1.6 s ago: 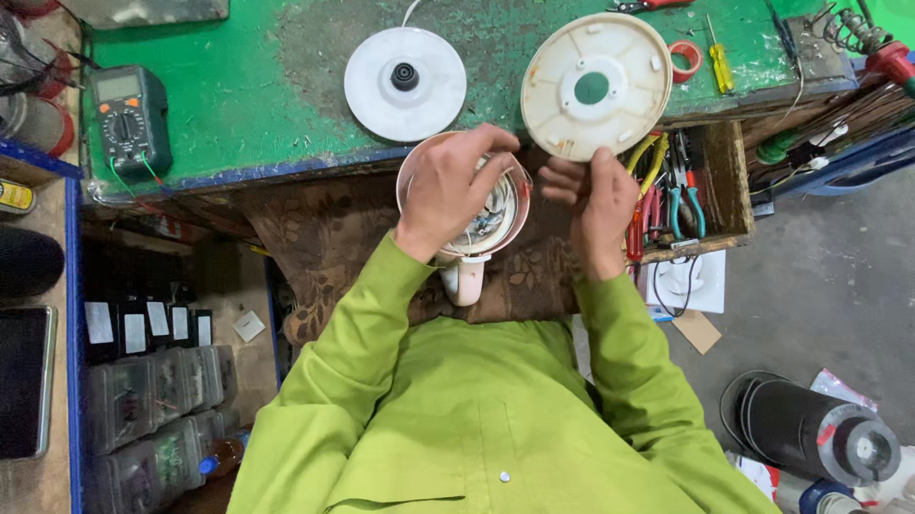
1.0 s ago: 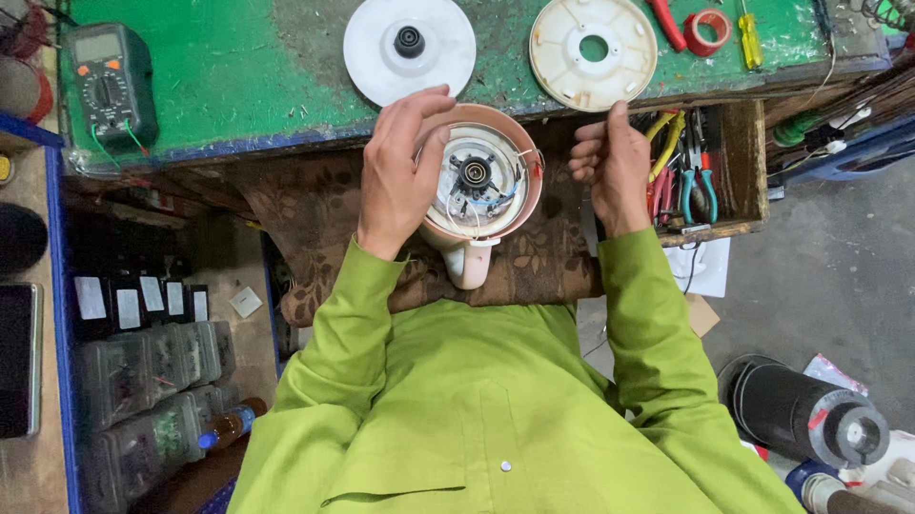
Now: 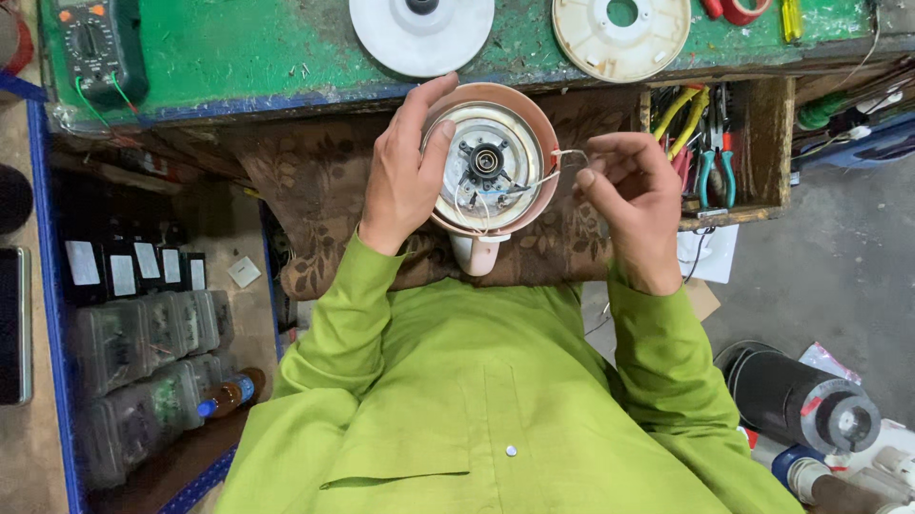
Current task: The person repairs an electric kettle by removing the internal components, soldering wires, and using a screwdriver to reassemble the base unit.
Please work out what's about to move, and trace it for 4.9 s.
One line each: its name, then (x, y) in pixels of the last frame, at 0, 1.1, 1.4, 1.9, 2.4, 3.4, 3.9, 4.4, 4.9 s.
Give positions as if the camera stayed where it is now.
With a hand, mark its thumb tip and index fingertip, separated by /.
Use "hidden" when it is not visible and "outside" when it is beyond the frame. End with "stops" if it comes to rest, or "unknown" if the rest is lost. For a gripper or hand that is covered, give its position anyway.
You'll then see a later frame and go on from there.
pink electric kettle: (486, 164) (484, 166) (483, 165) (483, 166) (482, 166) (489, 175) (514, 195) (513, 207) (513, 193)
left hand: (446, 122)/(453, 79) (448, 123)/(454, 86) (449, 125)/(452, 89) (447, 126)/(453, 89) (445, 124)/(452, 90) (455, 135)/(460, 99) (506, 176)/(532, 114) (501, 190)/(496, 126) (463, 179)/(462, 131)
right hand: (578, 171)/(592, 147) (511, 204)/(514, 182) (513, 202)/(516, 183) (513, 202)/(508, 188) (507, 200)/(509, 186) (568, 166)/(565, 126) (591, 176)/(585, 145) (568, 158)/(562, 130) (546, 117)/(531, 103)

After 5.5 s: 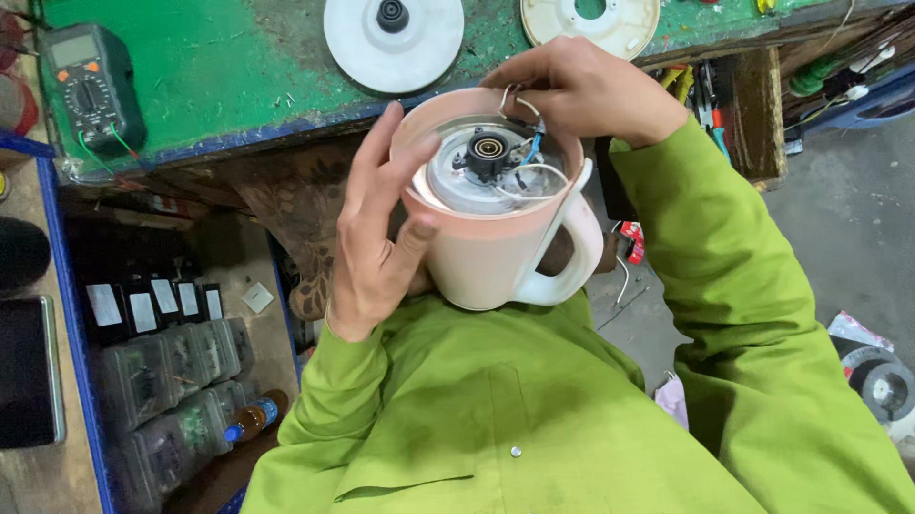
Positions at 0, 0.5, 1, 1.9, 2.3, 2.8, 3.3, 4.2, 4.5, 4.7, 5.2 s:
pink electric kettle: (490, 200) (439, 227) (472, 209) (546, 203) (542, 192) (475, 221) (475, 254) (457, 260) (452, 245) (451, 243) (458, 221)
left hand: (424, 220)/(431, 141) (371, 188)/(392, 169) (374, 221)/(404, 175) (557, 391)/(603, 373) (556, 368)/(590, 359) (426, 146)/(449, 116) (527, 179)/(549, 178) (464, 278)/(485, 224) (424, 235)/(425, 211) (413, 239)/(411, 215) (413, 220)/(417, 209)
right hand: (520, 106)/(487, 93) (465, 192)/(460, 141) (567, 197)/(551, 145) (582, 192)/(596, 123) (592, 193)/(608, 109) (573, 164)/(544, 143) (553, 297)/(547, 165) (478, 261)/(507, 175) (468, 267)/(499, 176) (464, 271)/(499, 178) (467, 261)/(504, 167)

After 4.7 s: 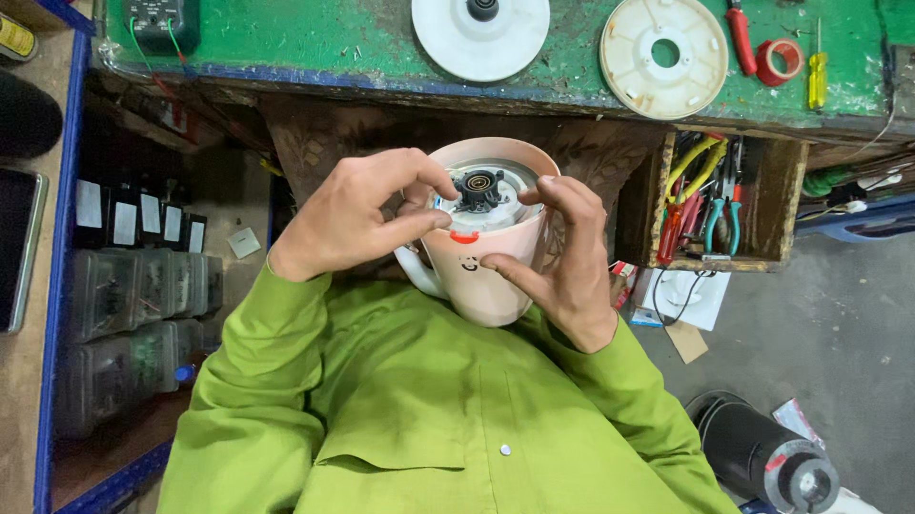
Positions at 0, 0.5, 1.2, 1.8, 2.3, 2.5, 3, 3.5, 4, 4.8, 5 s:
pink electric kettle: (483, 233) (494, 213) (492, 200) (496, 196) (498, 192) (499, 193) (498, 192) (496, 194) (496, 204) stops
left hand: (449, 218)/(456, 193) (450, 200)/(458, 191) (461, 183)/(441, 190) (466, 178)/(444, 188) (463, 175)/(444, 185) (462, 178)/(445, 186) (462, 171)/(445, 182) (479, 167)/(471, 163) (484, 187)/(521, 176) (479, 183)/(515, 169) (466, 114)/(491, 98)
right hand: (484, 264)/(547, 182) (489, 256)/(554, 174) (492, 242)/(551, 162) (494, 244)/(551, 163) (494, 237)/(550, 159) (493, 239)/(549, 159) (496, 231)/(550, 155) (502, 233)/(544, 174) (506, 246)/(546, 195) (503, 255)/(543, 203) (500, 266)/(541, 216)

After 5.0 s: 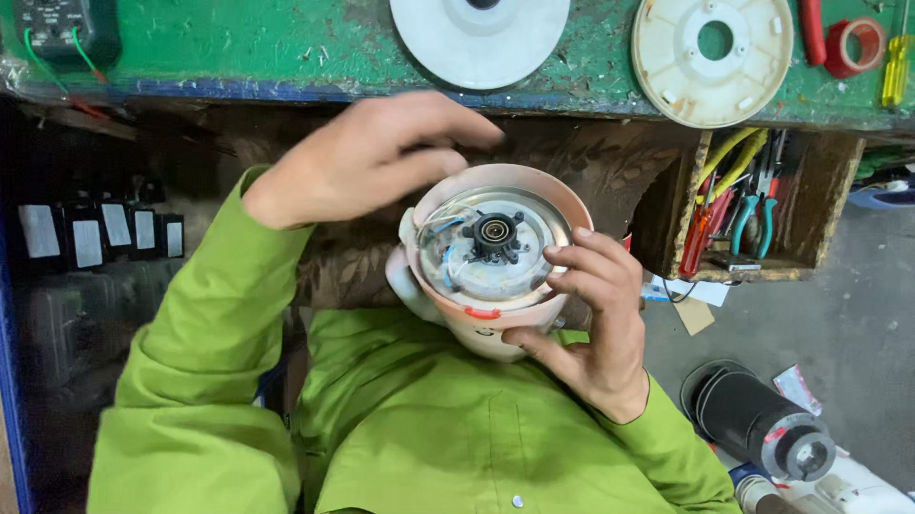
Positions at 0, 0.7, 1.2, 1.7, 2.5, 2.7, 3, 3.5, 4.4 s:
pink electric kettle: (496, 257) (559, 283) (559, 293) (561, 304) (565, 305) (562, 294) (526, 250) (546, 212) (546, 231)
yellow-handled screwdriver: (896, 63) (896, 63) (896, 63) (896, 63) (896, 63) (896, 63) (896, 63) (896, 63) (824, 305)
left hand: (464, 162)/(495, 134) (467, 212)/(516, 150) (534, 240)/(561, 216) (542, 258)/(570, 238) (544, 253)/(572, 238) (523, 240)/(553, 221) (451, 208)/(469, 179) (486, 164)/(498, 125) (483, 188)/(510, 146)
right hand: (507, 335)/(557, 281) (520, 386)/(588, 373) (577, 376)/(584, 345) (548, 317)/(583, 278) (553, 317)/(580, 280) (544, 311)/(574, 266) (631, 265)/(651, 235) (756, 212)/(786, 192) (817, 277)/(845, 293)

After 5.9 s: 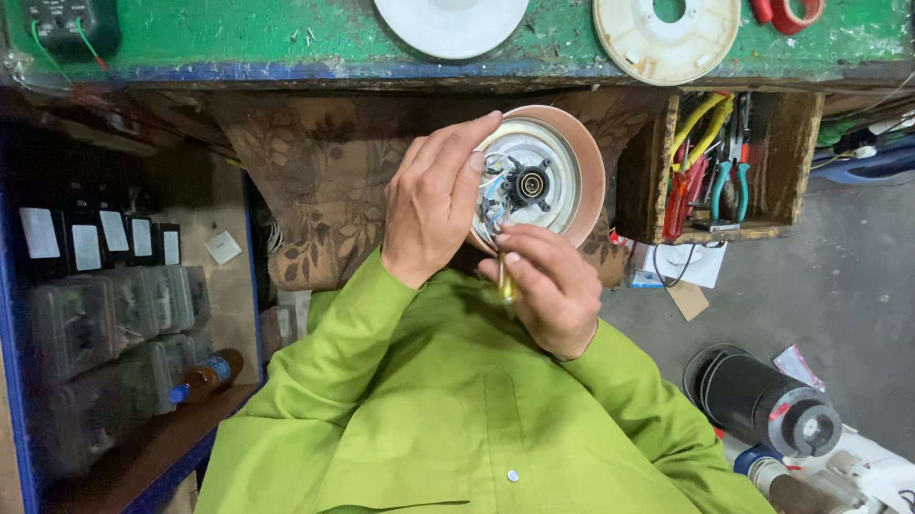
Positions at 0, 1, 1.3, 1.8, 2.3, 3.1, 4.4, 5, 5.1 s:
pink electric kettle: (529, 183) (529, 187) (515, 180) (486, 178) (484, 177) (491, 176) (489, 166) (490, 158) (488, 157)
yellow-handled screwdriver: (505, 274) (561, 229) (605, 254) (573, 206) (573, 204) hidden (574, 180) (562, 161) (562, 167)
left hand: (478, 153)/(501, 114) (475, 156)/(499, 118) (440, 139)/(471, 106) (424, 116)/(454, 88) (424, 114)/(455, 87) (438, 118)/(462, 95) (465, 122)/(474, 79) (486, 183)/(502, 138) (486, 183)/(501, 138)
right hand: (485, 260)/(501, 256) (538, 226)/(565, 221) (583, 267)/(612, 246) (570, 213)/(587, 197) (570, 209)/(589, 198) (517, 186)/(508, 167) (582, 183)/(595, 169) (556, 170)/(567, 144) (559, 176)/(570, 155)

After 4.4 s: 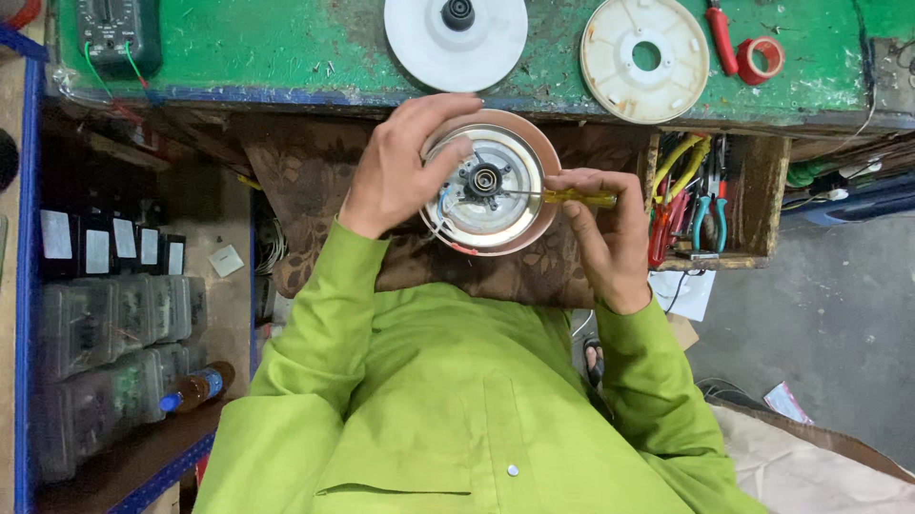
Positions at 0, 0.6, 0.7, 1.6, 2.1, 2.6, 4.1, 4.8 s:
pink electric kettle: (489, 183) (490, 177) (488, 177) (498, 176) (506, 184) stops
yellow-handled screwdriver: (565, 197) (554, 179) (555, 186) (579, 191) (610, 203) (559, 218) (541, 215) (538, 208)
left hand: (469, 143)/(478, 107) (486, 200)/(501, 160) (486, 200)/(500, 160) (491, 194)/(504, 150) (517, 184)/(522, 144) (519, 177)/(527, 145) (521, 171)/(528, 144) (521, 167)/(524, 144)
right hand: (571, 200)/(583, 188) (549, 187)/(558, 165) (551, 193)/(561, 175) (578, 192)/(589, 181) (607, 210)/(626, 192) (556, 231)/(569, 208) (533, 223)/(550, 203) (530, 217)/(542, 192)

